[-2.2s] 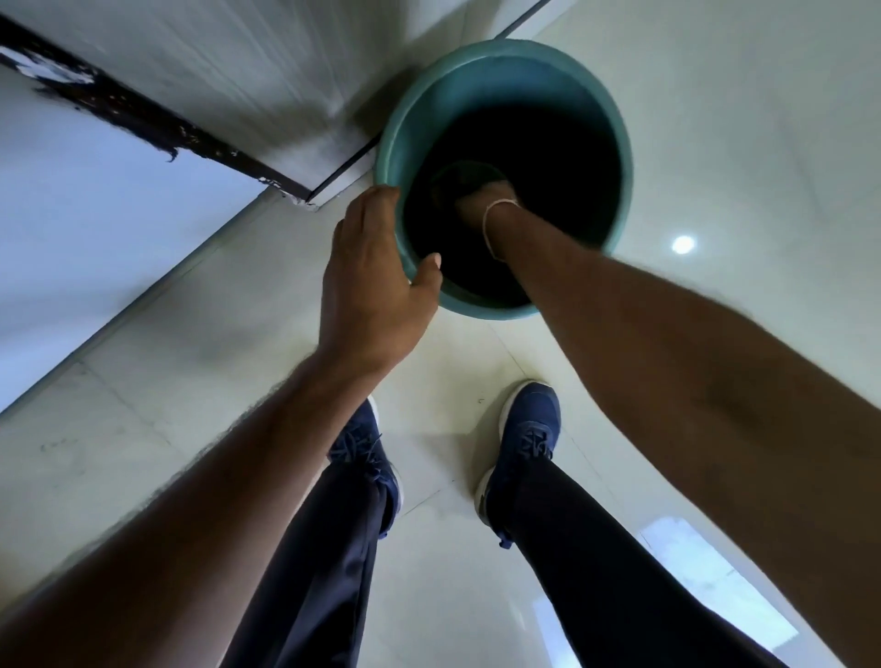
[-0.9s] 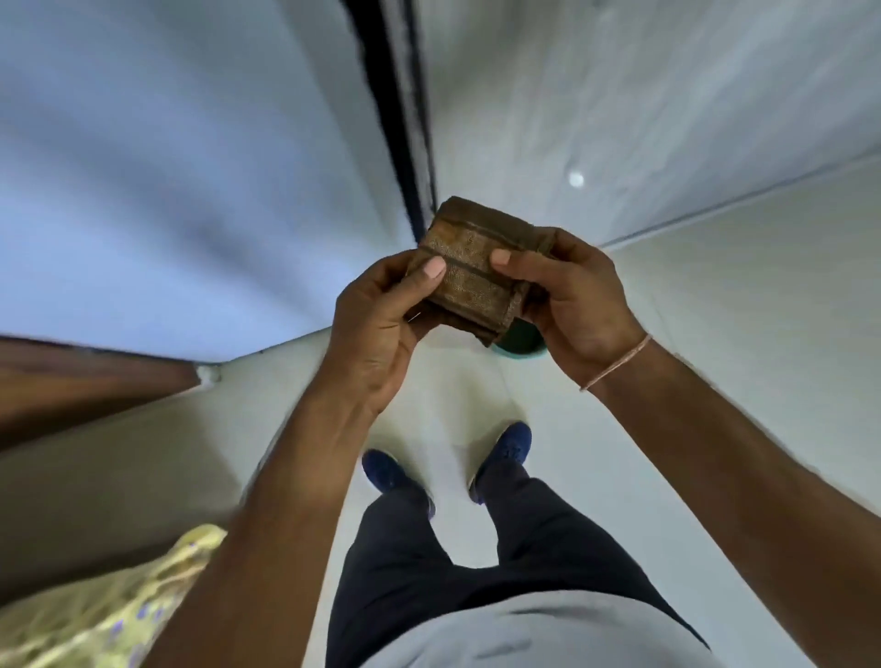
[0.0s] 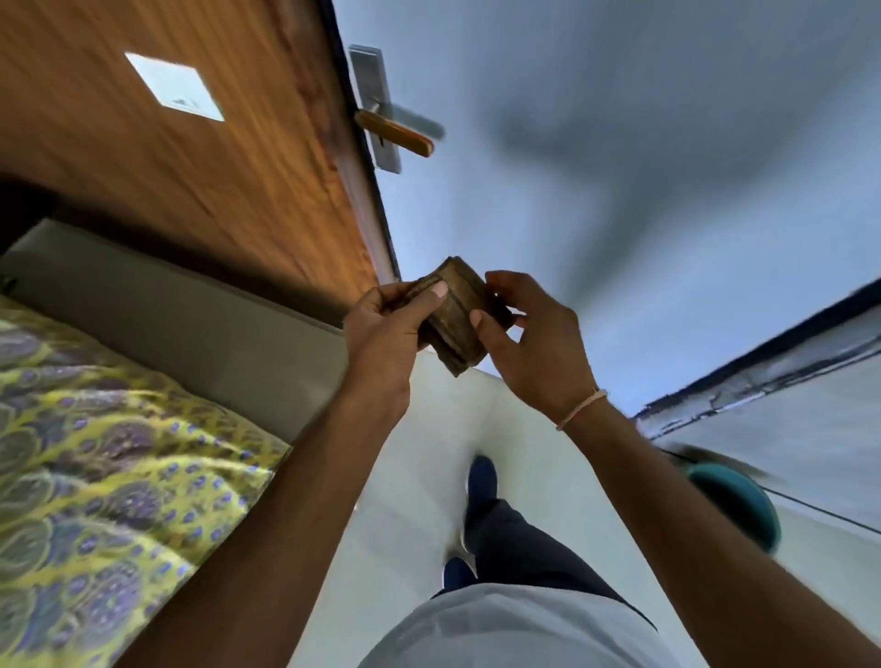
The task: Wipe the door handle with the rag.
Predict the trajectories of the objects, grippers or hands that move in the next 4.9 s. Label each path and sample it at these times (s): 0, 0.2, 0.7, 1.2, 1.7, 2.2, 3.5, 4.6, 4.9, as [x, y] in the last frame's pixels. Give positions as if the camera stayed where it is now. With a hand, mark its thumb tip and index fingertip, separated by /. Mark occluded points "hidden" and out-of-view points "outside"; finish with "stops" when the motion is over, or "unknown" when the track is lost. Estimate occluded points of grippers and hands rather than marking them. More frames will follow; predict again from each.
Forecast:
brown folded rag: [458, 314] [419, 279] [382, 184] [373, 189] [383, 142] [369, 121] [406, 138] [397, 136] [372, 123]
left hand: [441, 293]/[424, 290] [420, 246]/[406, 252] [345, 124]/[359, 143] [334, 127]/[336, 126] [318, 119]/[298, 54] [323, 124]/[289, 50] [325, 131]/[294, 60] stops
right hand: [474, 313]/[485, 280] [429, 260]/[423, 249] [371, 171]/[378, 172] [363, 188]/[373, 180] [373, 145]/[383, 125] [371, 142]/[370, 99] [410, 162]/[416, 111] [399, 155]/[404, 107] [349, 141]/[373, 111]

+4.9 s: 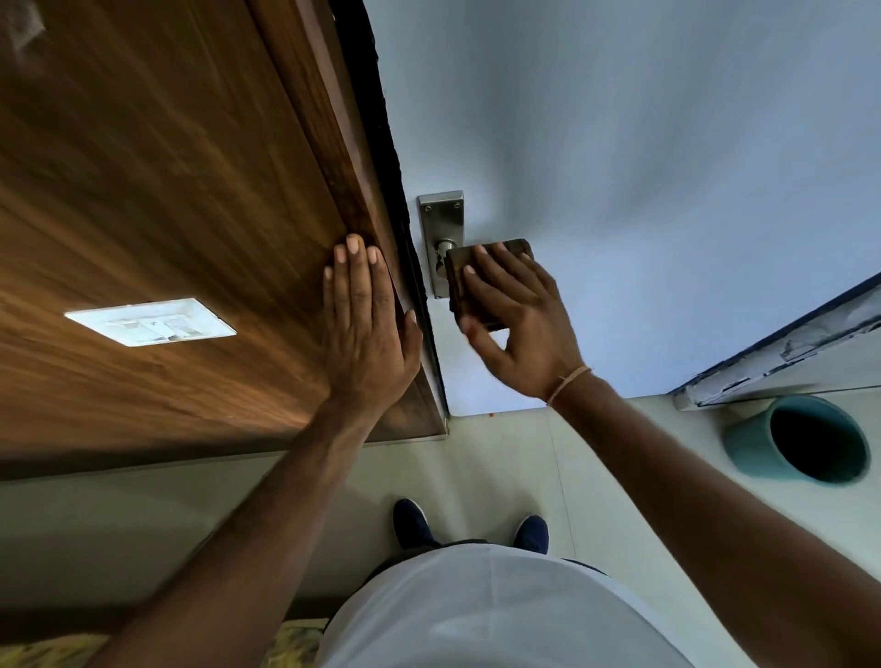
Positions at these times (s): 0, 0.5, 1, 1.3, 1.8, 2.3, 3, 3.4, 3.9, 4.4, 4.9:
brown folded rag: [485, 280] [491, 276] [493, 275] [466, 269] [482, 279] [489, 278] [466, 275] [462, 276] [466, 279] [466, 279] [521, 288]
left hand: [404, 304]/[362, 250] [404, 303]/[362, 251] [410, 301]/[360, 252] [415, 304]/[360, 255] [419, 298]/[361, 255] [386, 254]/[304, 220] [393, 264]/[312, 223] [389, 233]/[289, 199] [387, 236]/[288, 203] [384, 237]/[286, 204] [388, 249]/[292, 203]
right hand: [468, 313]/[474, 263] [501, 268]/[490, 239] [497, 267]/[489, 241] [463, 265]/[455, 245] [489, 265]/[476, 242] [497, 272]/[487, 242] [473, 270]/[465, 242] [456, 268]/[459, 245] [464, 271]/[461, 240] [473, 273]/[463, 241] [532, 294]/[547, 257]

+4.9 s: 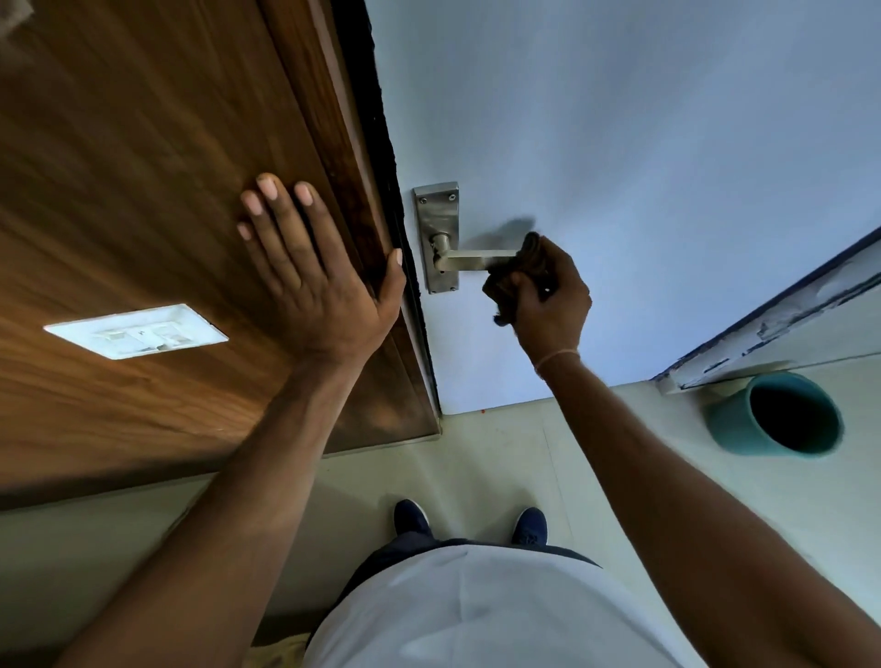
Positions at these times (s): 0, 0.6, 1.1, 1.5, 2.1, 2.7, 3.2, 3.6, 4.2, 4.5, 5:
brown folded rag: [515, 278] [443, 285] [429, 279] [462, 301] [466, 326] [457, 321] [456, 279] [462, 259] [455, 265] [493, 261] [517, 255]
left hand: [384, 243]/[286, 199] [380, 253]/[288, 198] [363, 255]/[289, 200] stops
right hand: [527, 283]/[539, 246] [468, 280]/[442, 254] [422, 280]/[413, 260] [476, 306]/[469, 285] [479, 315]/[445, 308] [460, 311]/[454, 307] [469, 306]/[447, 260] [433, 258]/[434, 251] [425, 285]/[433, 261] [465, 283]/[474, 259] [489, 266]/[489, 243]

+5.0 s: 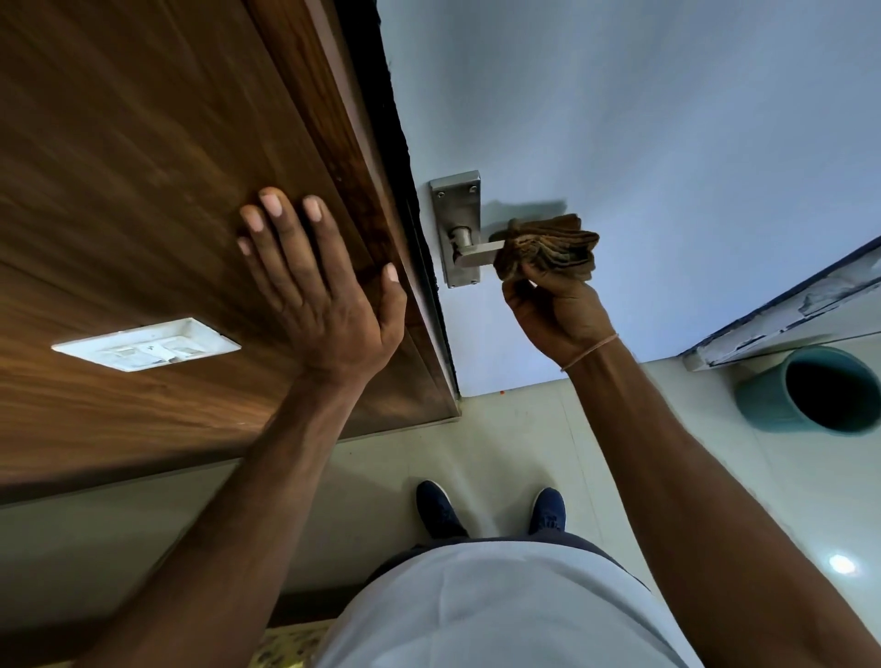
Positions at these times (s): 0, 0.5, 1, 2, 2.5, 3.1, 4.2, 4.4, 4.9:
brown folded rag: [546, 249] [558, 245] [543, 241] [479, 259] [491, 257] [489, 262] [475, 263] [512, 263] [478, 278]
right hand: [517, 264]/[514, 234] [526, 268]/[526, 231] [553, 246]/[557, 232] [500, 268]/[487, 235] [490, 257]/[497, 252] [523, 256]/[489, 227] [500, 264]/[482, 227] [533, 264]/[516, 233] [471, 303]/[465, 252]

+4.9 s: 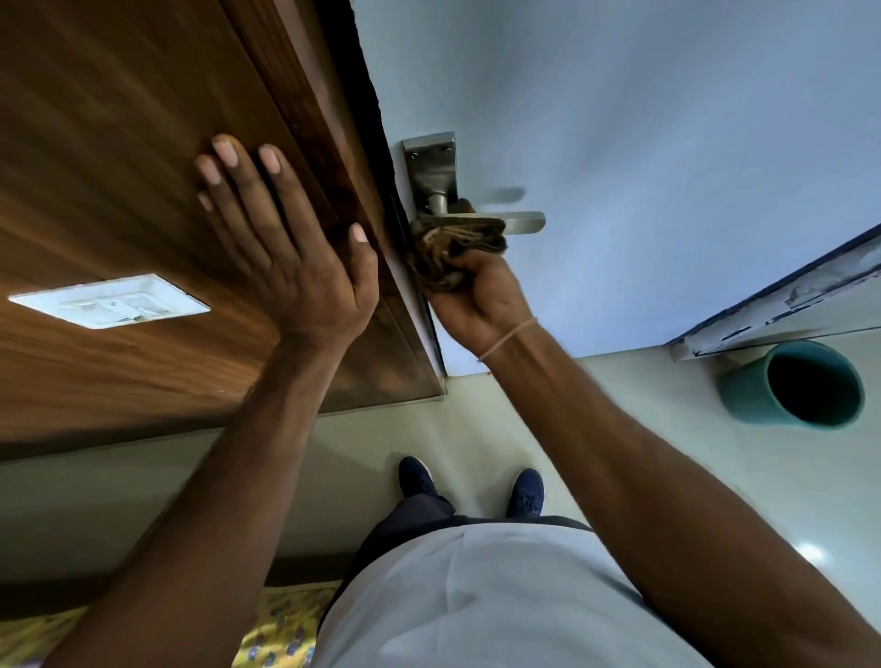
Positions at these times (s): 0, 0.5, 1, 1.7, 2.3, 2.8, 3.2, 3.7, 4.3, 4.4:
brown folded rag: [454, 248] [444, 235] [513, 233] [500, 231] [447, 229] [431, 234] [496, 234] [521, 254] [482, 261] [448, 249]
right hand: [447, 274]/[441, 220] [440, 262]/[427, 224] [516, 257]/[512, 239] [514, 231]/[515, 209] [453, 254]/[480, 192] [475, 240]/[461, 189] [539, 230]/[526, 197] [523, 270]/[527, 257] [488, 267]/[501, 267] [450, 251]/[465, 258]

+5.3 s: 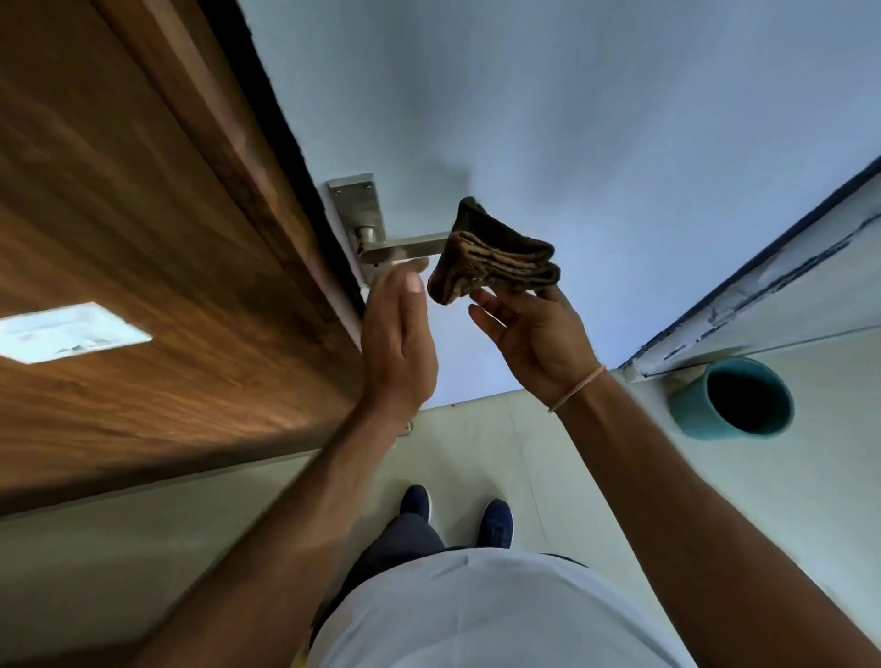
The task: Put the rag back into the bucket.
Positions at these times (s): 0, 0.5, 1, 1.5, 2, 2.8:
brown folded rag: [489, 258] [652, 337] outside outside [866, 396] hidden
left hand: [406, 275]/[427, 264] [623, 290]/[626, 302] [875, 378]/[854, 391] outside [829, 367]/[815, 372] [729, 392]/[711, 374]
right hand: [493, 299]/[496, 266] [669, 349]/[643, 327] outside outside [870, 403]/[870, 400] [720, 403]/[713, 405]

